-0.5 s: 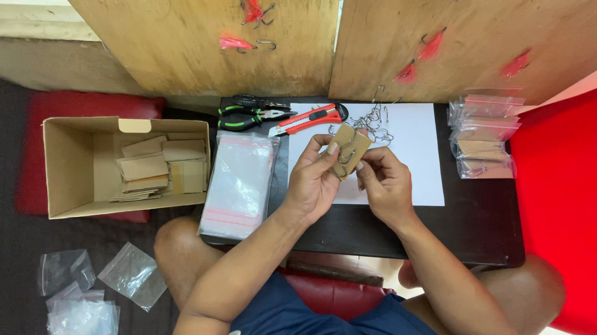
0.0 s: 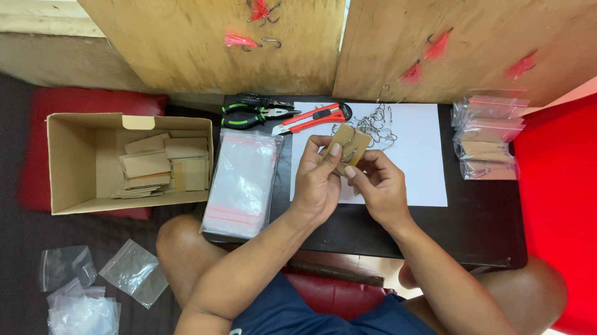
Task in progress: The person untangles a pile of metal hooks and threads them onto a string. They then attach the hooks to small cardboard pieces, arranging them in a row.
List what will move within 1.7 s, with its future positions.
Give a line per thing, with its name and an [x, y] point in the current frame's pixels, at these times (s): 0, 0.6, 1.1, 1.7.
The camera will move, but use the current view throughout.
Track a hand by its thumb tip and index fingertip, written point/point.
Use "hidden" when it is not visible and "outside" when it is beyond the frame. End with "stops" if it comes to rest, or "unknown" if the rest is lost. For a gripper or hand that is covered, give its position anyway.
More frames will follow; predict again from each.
small cardboard piece with metal hooks: [348, 150] [361, 148] [363, 147] [372, 160]
left hand: [340, 143]/[333, 139] [355, 153]/[353, 133] [355, 157]/[353, 131] [357, 166]/[363, 144]
right hand: [349, 170]/[350, 162] [386, 146]/[376, 150] [390, 150]/[389, 149] [395, 147]/[399, 147]

